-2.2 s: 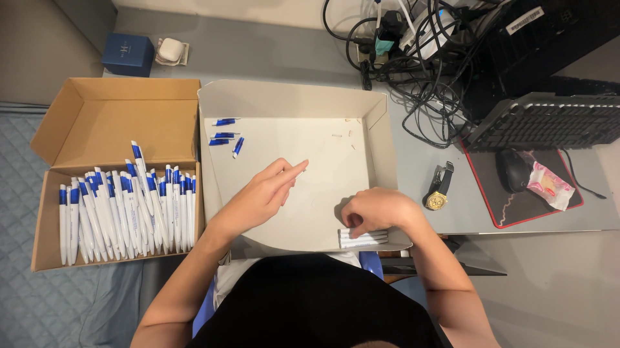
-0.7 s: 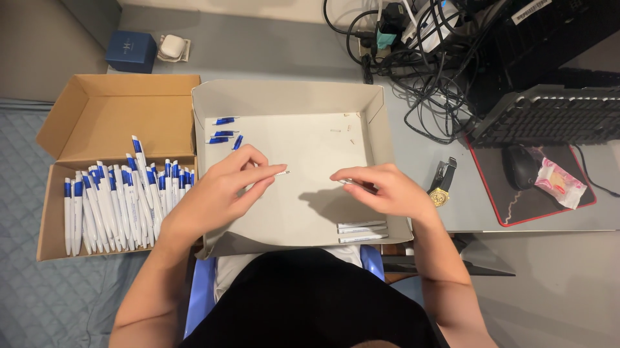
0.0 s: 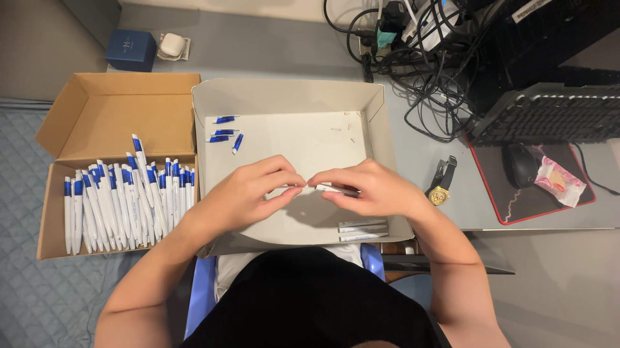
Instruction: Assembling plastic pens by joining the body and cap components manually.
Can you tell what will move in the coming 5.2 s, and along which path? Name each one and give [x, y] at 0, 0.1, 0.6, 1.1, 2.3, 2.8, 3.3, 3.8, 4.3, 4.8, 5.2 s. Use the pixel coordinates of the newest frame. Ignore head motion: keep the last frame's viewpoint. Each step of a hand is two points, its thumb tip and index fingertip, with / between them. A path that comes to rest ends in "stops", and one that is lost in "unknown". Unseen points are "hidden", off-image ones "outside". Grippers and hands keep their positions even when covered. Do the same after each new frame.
white pen barrel: [334, 189] [333, 189] [332, 186] [329, 191] [297, 191] [295, 191] [292, 191] [291, 191] [286, 191] stops
small metal spring: [349, 127] [349, 127] [349, 127] [349, 127] hidden hidden hidden hidden hidden [307, 185] hidden
right hand: [327, 190]/[310, 183] [325, 191]/[308, 184] [325, 188]/[307, 179] [318, 195]/[316, 193] [353, 126]/[357, 125] [362, 122]/[364, 124] [364, 126]/[361, 126] [356, 129]/[350, 127] [344, 132]/[341, 129] [316, 195]/[313, 197] [305, 198]/[304, 199]

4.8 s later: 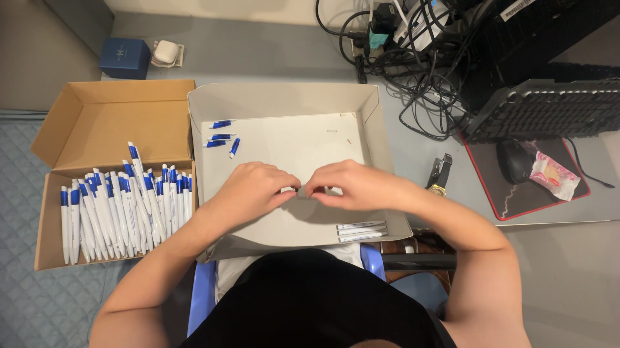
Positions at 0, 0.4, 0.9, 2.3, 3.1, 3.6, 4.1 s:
white pen barrel: [288, 189] [285, 189] [284, 191] hidden hidden [299, 199] [290, 194]
left hand: [290, 193]/[295, 190] [287, 194]/[295, 188] [287, 196]/[291, 194] [295, 193]/[298, 192] [295, 193]/[298, 191] [294, 187]/[299, 186] [299, 179]/[305, 174]
right hand: [313, 196]/[310, 198] [303, 200]/[302, 200] [299, 194]/[298, 196] [304, 190]/[303, 193] [305, 186]/[303, 190] [308, 179]/[303, 183] [315, 167]/[305, 173]

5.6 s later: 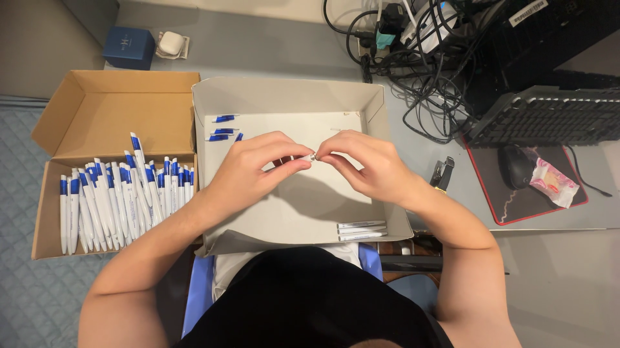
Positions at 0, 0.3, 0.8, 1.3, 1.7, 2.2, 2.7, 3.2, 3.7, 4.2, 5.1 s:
white pen barrel: hidden hidden hidden hidden hidden hidden [315, 172] [350, 179] [341, 170] stops
left hand: [306, 161]/[314, 155] [306, 163]/[314, 158] [308, 165]/[315, 160] [306, 163]/[313, 158] [306, 163]/[315, 160] [305, 160]/[310, 157] [302, 165]/[302, 157] [245, 164]/[247, 156] [225, 170]/[229, 170] [227, 210]/[229, 201] [241, 150]/[236, 130]
right hand: [324, 155]/[318, 158] [322, 155]/[315, 160] [320, 157]/[316, 159] [321, 156]/[316, 159] [321, 159]/[315, 162] [315, 163]/[306, 158] [313, 177]/[295, 155] [343, 172]/[328, 159] stops

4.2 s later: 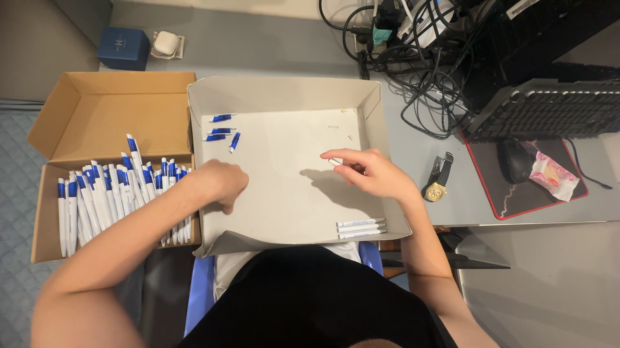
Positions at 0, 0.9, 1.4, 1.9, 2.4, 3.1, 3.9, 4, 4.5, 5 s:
white pen barrel: [341, 165] [341, 165] [341, 165] [340, 164] [343, 162] [341, 165] [337, 172] [335, 173] [331, 182] [330, 189]
blue pen cap with clip: [234, 141] [243, 143] [246, 143] [254, 170] [261, 179] [259, 170] [245, 178] [242, 181] [257, 180] [268, 192]
left hand: [227, 210]/[229, 200] [239, 149]/[235, 129] [235, 142]/[238, 133] [246, 175]/[252, 164] [265, 191]/[270, 180] [266, 192]/[273, 182] [266, 195]/[274, 185] [266, 196]/[274, 185] [272, 196]/[282, 191] [276, 205]/[284, 200]
right hand: [340, 166]/[324, 158] [340, 167]/[324, 158] [339, 166]/[323, 159] [340, 167]/[323, 159] [341, 166]/[325, 157] [342, 167]/[325, 158] [337, 175]/[318, 169] [335, 177]/[316, 171] [328, 183]/[308, 179] [326, 192]/[308, 189]

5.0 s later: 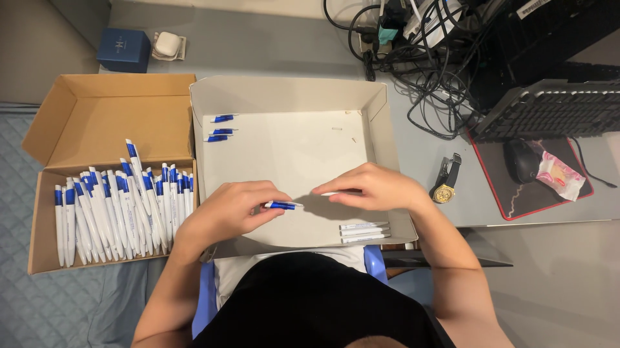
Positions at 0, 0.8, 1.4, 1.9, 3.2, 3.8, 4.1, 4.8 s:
blue pen cap with clip: [281, 206] [294, 197] [294, 194] [301, 198] [298, 199] [299, 198] [303, 199] [303, 202]
left hand: [281, 211]/[288, 206] [294, 201]/[303, 195] [292, 196]/[301, 191] [299, 202]/[308, 196] [298, 205]/[309, 196] [297, 203]/[310, 195] [298, 204]/[312, 195] [301, 207]/[316, 199]

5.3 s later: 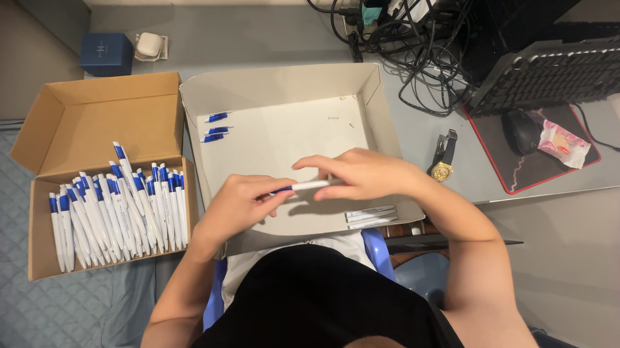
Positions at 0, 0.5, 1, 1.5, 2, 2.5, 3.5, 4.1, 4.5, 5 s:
blue pen cap with clip: [281, 190] [267, 185] [276, 186] [277, 188] [277, 188] [276, 186] [277, 189] [275, 186] [277, 188] [279, 190]
left hand: [285, 195]/[296, 187] [273, 191]/[282, 181] [279, 192]/[289, 181] [284, 195]/[292, 182] [284, 194]/[293, 184] [282, 190]/[290, 184] [285, 195]/[294, 185] [282, 190]/[292, 186] [284, 193]/[294, 185] [286, 196]/[295, 186]
right hand: [317, 196]/[298, 167] [342, 184]/[334, 175] [342, 176]/[340, 178] [340, 174]/[343, 185] [342, 173]/[355, 189] [341, 178]/[337, 173] [341, 171]/[340, 183] [340, 181]/[336, 175] [340, 178]/[337, 180] [340, 173]/[339, 184]

